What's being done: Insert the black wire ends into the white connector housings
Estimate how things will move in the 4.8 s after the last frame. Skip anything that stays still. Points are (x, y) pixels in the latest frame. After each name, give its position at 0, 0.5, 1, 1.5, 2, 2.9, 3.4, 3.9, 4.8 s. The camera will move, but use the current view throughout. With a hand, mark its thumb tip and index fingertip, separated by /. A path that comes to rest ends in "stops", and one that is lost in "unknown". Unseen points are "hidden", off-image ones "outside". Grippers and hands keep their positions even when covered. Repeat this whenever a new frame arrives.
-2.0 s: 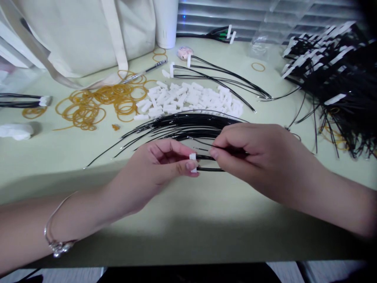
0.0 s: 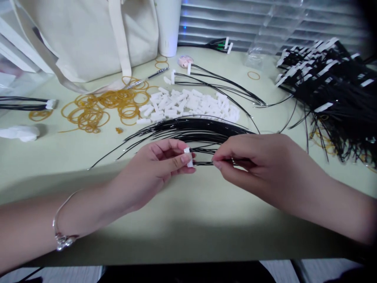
white connector housing with black wires: (188, 157) (188, 157) (187, 156) (185, 158) (183, 159) (196, 176) (191, 172) (182, 158) (185, 157)
few thin black wires: (236, 164) (232, 164) (209, 162) (198, 165) (194, 164) hidden hidden hidden hidden
few thin black wires: hidden hidden hidden hidden hidden (170, 128) (156, 123) (260, 155) (220, 163)
left hand: (194, 156)/(190, 150) (194, 158)/(190, 150) (192, 156)/(188, 150) (193, 156)/(188, 152) (191, 156)/(186, 157) (200, 180)/(194, 181) (197, 176)/(191, 176) (190, 153)/(183, 154) (192, 156)/(187, 154)
right hand: (222, 163)/(220, 168) (219, 161)/(216, 168) (221, 166)/(218, 171) (208, 170)/(209, 170) (206, 169)/(203, 166) (160, 134)/(165, 136) (155, 115)/(157, 117) (231, 150)/(227, 154) (205, 161)/(211, 170)

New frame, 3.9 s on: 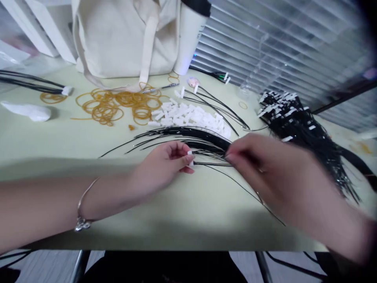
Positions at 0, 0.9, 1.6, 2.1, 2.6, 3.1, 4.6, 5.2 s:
white connector housing with black wires: (190, 159) (192, 159) (192, 159) (193, 159) (193, 159) (192, 159) (198, 154) (208, 168)
few thin black wires: (250, 160) (218, 167) (219, 170) (219, 169) (219, 167) (215, 168) hidden hidden
left hand: (198, 156)/(191, 156) (198, 159)/(194, 157) (199, 159)/(193, 158) (199, 159)/(192, 158) (199, 158)/(192, 156) (199, 157)/(193, 156) (202, 154)/(199, 148) (207, 165)/(206, 161)
right hand: (233, 155)/(228, 159) (206, 164)/(209, 172) (209, 168)/(213, 177) (208, 167)/(213, 176) (208, 165)/(211, 175) (205, 166)/(207, 175) (229, 169)/(227, 157) (325, 187)/(328, 171)

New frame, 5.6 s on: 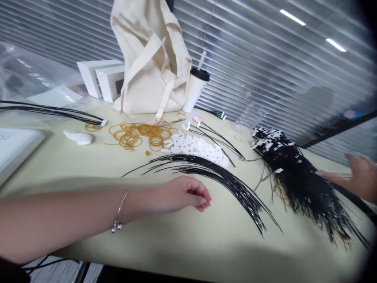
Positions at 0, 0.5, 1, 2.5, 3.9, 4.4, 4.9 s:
white connector housing with black wires: (188, 126) (189, 126) (211, 181) (205, 217) (205, 209) (202, 186) (204, 189)
few thin black wires: hidden hidden hidden (202, 171) (205, 161) (229, 191) (226, 193)
left hand: (211, 203)/(210, 204) (215, 195)/(209, 204) (210, 182)/(219, 189) (206, 222)/(211, 222) (208, 214)/(211, 215) (207, 189)/(208, 186) (207, 192)/(209, 188)

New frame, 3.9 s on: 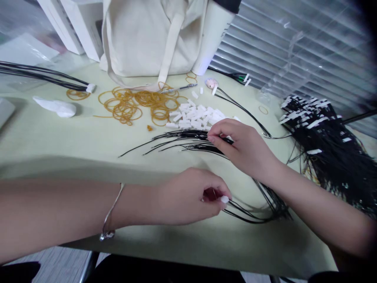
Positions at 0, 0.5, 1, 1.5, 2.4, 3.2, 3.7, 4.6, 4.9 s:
white connector housing with black wires: (224, 200) (233, 175) (222, 174) (221, 175) (226, 180) (227, 176) (225, 181) (224, 186) (232, 177)
few thin black wires: (224, 139) (262, 181) (252, 180) (251, 181) (252, 178) (247, 178) (250, 183) (251, 187) (238, 176)
left hand: (227, 205)/(229, 205) (228, 175)/(228, 171) (227, 178)/(229, 174) (228, 179)/(231, 174) (233, 184)/(233, 177) (230, 176)/(226, 173) (231, 182)/(225, 177) (228, 187)/(222, 182) (226, 174)/(225, 173)
right hand: (212, 137)/(210, 142) (244, 175)/(246, 187) (237, 176)/(239, 187) (238, 175)/(238, 184) (236, 174)/(231, 183) (239, 175)/(236, 181) (235, 178)/(232, 187) (232, 180)/(229, 188) (242, 173)/(239, 172)

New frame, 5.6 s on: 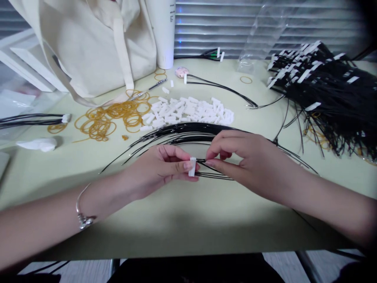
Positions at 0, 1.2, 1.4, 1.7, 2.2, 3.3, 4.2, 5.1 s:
white connector housing with black wires: (192, 167) (191, 166) (192, 167) (193, 167) (200, 185) stops
left hand: (194, 165)/(193, 162) (195, 164)/(192, 163) (195, 165)/(192, 164) (197, 167)/(192, 166) (200, 185)/(200, 186) (196, 188)/(199, 187) (195, 188)/(199, 189) (194, 187)/(198, 191)
right hand: (210, 160)/(209, 165) (212, 159)/(216, 169) (209, 158)/(213, 168) (208, 161)/(212, 169) (206, 152)/(207, 150) (188, 140)/(189, 141) (184, 139)/(186, 140) (183, 144)/(187, 143)

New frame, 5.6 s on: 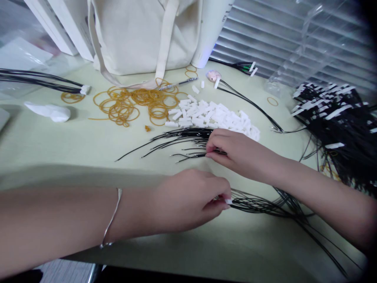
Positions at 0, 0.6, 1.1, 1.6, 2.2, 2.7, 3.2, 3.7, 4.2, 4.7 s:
white connector housing with black wires: (229, 202) (228, 202) (230, 199) (218, 164) (220, 165) (220, 165) (220, 165) (220, 166) (217, 165) (219, 160)
few thin black wires: (216, 152) (215, 150) (212, 146) (265, 186) (248, 180) (248, 177) (248, 176) (247, 176) (236, 177) (253, 173)
left hand: (222, 202)/(225, 206) (223, 204)/(224, 206) (225, 201)/(227, 202) (226, 162)/(220, 162) (228, 165)/(221, 162) (228, 165)/(220, 162) (228, 164)/(220, 163) (228, 165)/(219, 163) (226, 165)/(218, 163) (226, 161)/(219, 157)
right hand: (208, 153)/(211, 157) (205, 154)/(206, 152) (216, 140)/(213, 144) (258, 192)/(264, 198) (235, 177)/(242, 190) (234, 175)/(236, 184) (233, 171)/(238, 183) (233, 173)/(236, 184) (226, 172)/(233, 188) (256, 178)/(238, 178)

